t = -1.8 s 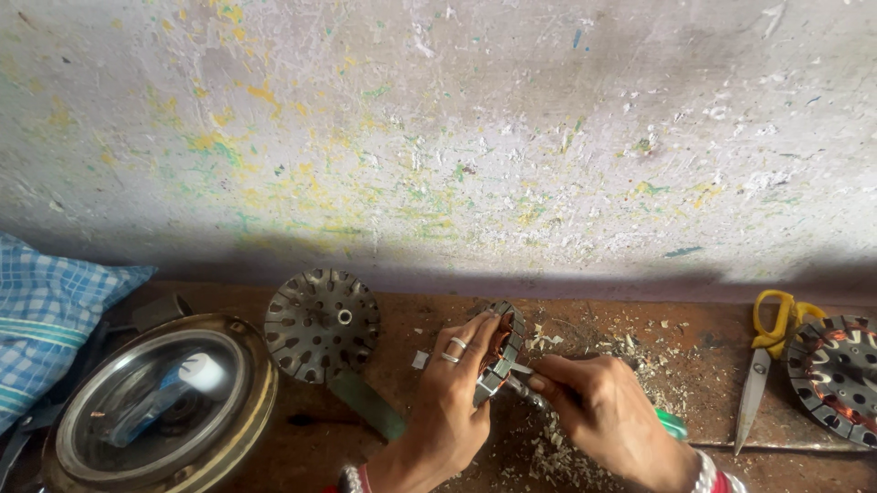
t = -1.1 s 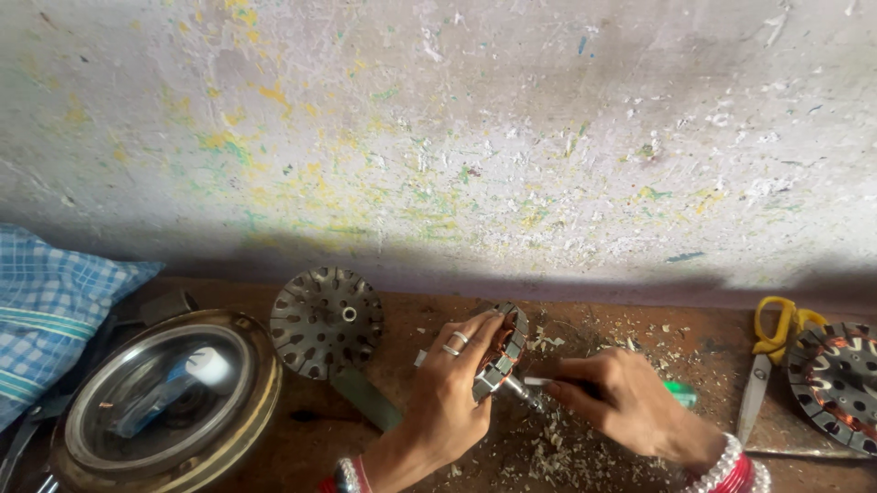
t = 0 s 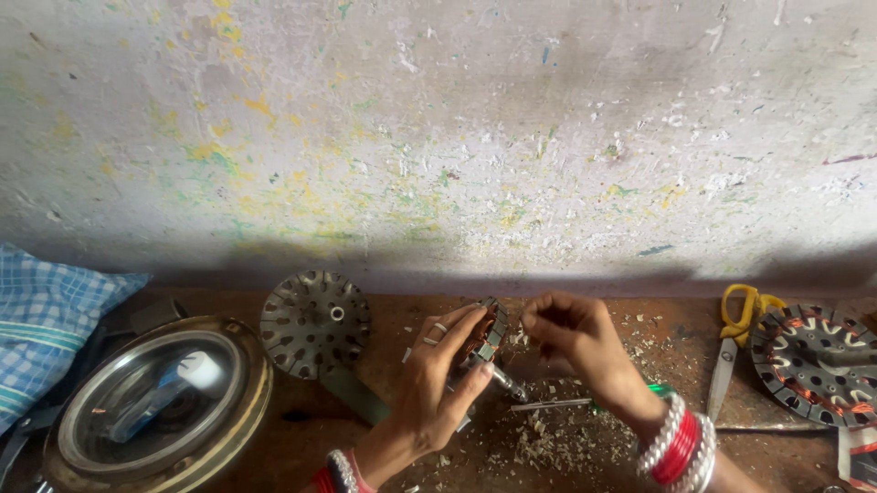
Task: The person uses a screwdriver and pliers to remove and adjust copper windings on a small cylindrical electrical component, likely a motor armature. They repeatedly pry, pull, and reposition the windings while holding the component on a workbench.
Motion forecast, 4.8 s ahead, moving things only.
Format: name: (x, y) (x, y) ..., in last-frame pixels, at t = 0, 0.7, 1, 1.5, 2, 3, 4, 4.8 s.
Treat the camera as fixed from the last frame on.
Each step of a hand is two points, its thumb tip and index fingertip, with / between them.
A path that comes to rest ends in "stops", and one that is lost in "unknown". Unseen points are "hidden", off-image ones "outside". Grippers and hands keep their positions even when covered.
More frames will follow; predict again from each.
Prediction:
small copper-wound stator with shaft: (481, 342) (482, 346) (482, 345) (471, 363) (475, 353) (450, 326) (478, 327) (482, 333)
left hand: (491, 367)/(477, 308) (492, 368)/(482, 310) (490, 368)/(482, 319) (477, 375)/(472, 353) (496, 389)/(489, 325) (422, 303)/(427, 288) (472, 340)/(472, 308) (477, 345)/(479, 312)
right hand: (527, 325)/(521, 324) (541, 293)/(539, 306) (551, 306)/(552, 316) (539, 343)/(533, 348) (542, 307)/(536, 311) (540, 303)/(539, 297) (504, 338)/(512, 320) (526, 326)/(531, 316)

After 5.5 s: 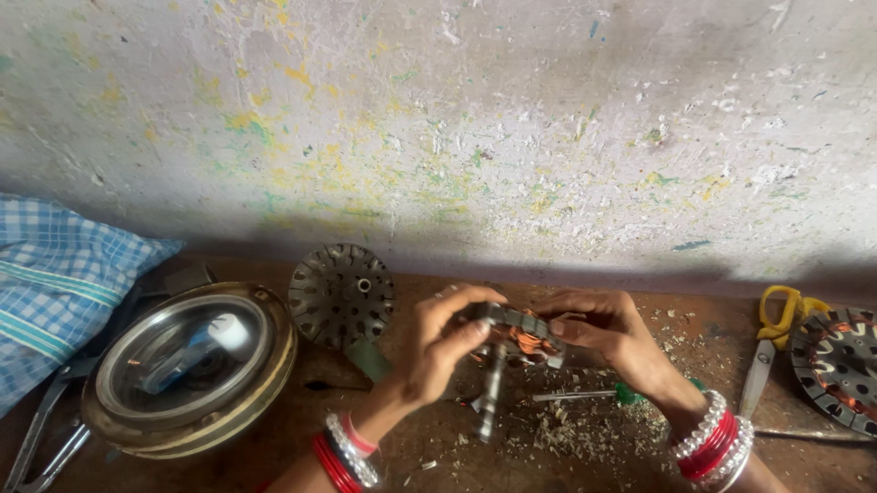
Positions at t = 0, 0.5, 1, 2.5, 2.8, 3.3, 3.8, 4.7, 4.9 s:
small copper-wound stator with shaft: (518, 337) (508, 320) (479, 322) (484, 332) (483, 332) (479, 325) (479, 321) (463, 315) (467, 320)
green-handled screwdriver: (615, 393) (615, 393) (615, 393) (615, 393) (615, 393) (615, 393) (615, 393) (624, 302) (579, 323)
left hand: (487, 330)/(500, 312) (478, 306)/(491, 287) (447, 288)/(447, 291) (505, 305)/(513, 298) (504, 305)/(512, 299) (500, 299)/(512, 282) (494, 318)/(508, 287) (478, 294)/(476, 270) (480, 306)/(484, 287)
right hand: (556, 330)/(537, 317) (557, 306)/(548, 308) (538, 325)/(532, 284) (555, 300)/(549, 300) (539, 290)/(535, 290) (554, 328)/(548, 315) (598, 413)/(589, 363) (608, 298)/(596, 280) (563, 318)/(553, 302)

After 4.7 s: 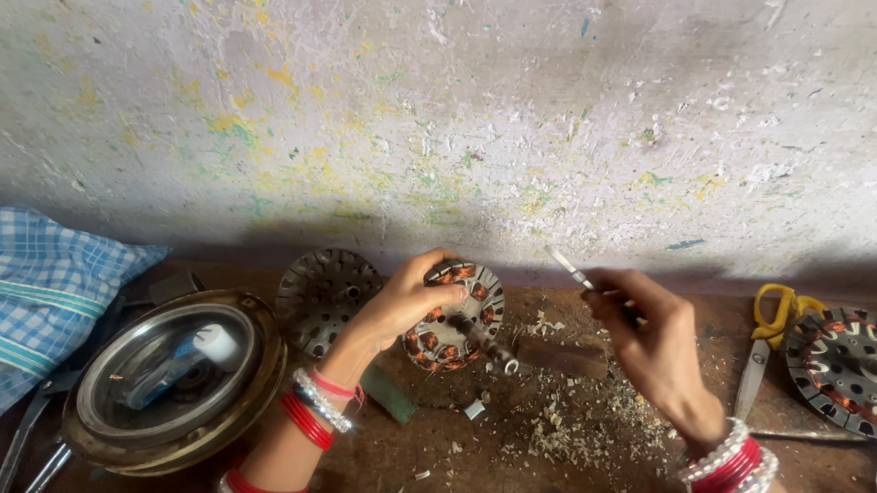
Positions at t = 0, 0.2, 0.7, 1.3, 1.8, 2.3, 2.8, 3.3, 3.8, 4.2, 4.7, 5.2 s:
small copper-wound stator with shaft: (455, 316) (459, 321) (471, 324) (480, 318) (487, 319) (490, 325) (481, 325) (485, 320) (479, 334) (477, 337) stops
green-handled screwdriver: (617, 303) (572, 325) (577, 339) (579, 355) (588, 358) (587, 345) (601, 343) (581, 374) (587, 412) stops
left hand: (470, 295)/(468, 271) (472, 307)/(476, 288) (483, 321)/(484, 288) (497, 328)/(487, 300) (503, 332)/(497, 306) (505, 332)/(504, 304) (488, 325)/(488, 304) (496, 329)/(506, 294) (487, 347)/(499, 322) (485, 353)/(495, 336) (483, 353)/(492, 335) (488, 365)/(502, 351)
right hand: (601, 297)/(589, 279) (556, 318)/(545, 303) (559, 329)/(543, 309) (558, 336)/(542, 323) (590, 352)/(547, 313) (561, 342)/(543, 321) (595, 344)/(584, 324) (565, 379)/(554, 359) (520, 339)/(516, 304) (529, 317)/(520, 313) (525, 321)/(520, 319) (525, 305)/(519, 306)

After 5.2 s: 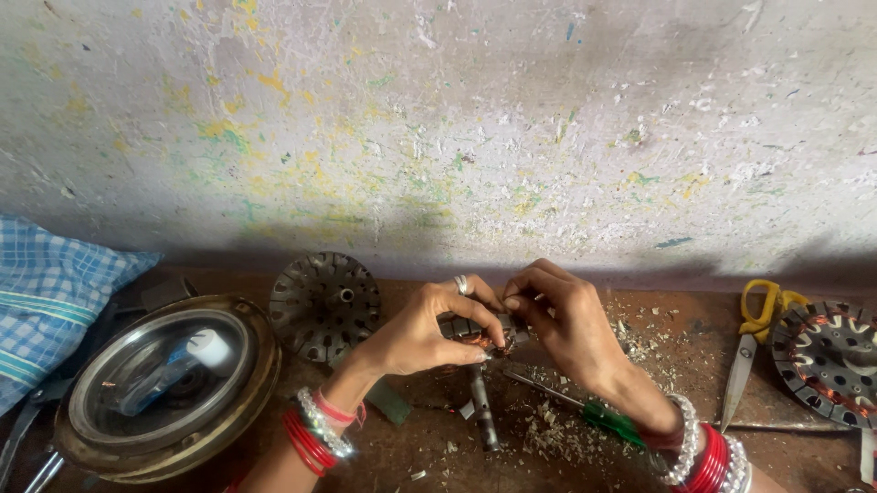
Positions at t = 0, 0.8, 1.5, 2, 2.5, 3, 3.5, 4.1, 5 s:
small copper-wound stator with shaft: (473, 340) (490, 379) (488, 374) (486, 374) (485, 374) (493, 368) (494, 367) (506, 351) (494, 363)
left hand: (484, 362)/(496, 347) (503, 417)/(518, 396) (505, 350)/(512, 347) (502, 346)/(506, 346) (499, 340)/(498, 349) (496, 322)/(499, 332) (495, 312)/(495, 313) (531, 402)/(521, 304) (508, 338)/(525, 316)
right hand: (519, 302)/(514, 303) (525, 319)/(515, 314) (531, 314)/(527, 316) (517, 326)/(515, 320) (514, 386)/(508, 354) (533, 337)/(513, 314) (517, 343)/(511, 324) (542, 308)/(537, 303) (550, 289)/(546, 288)

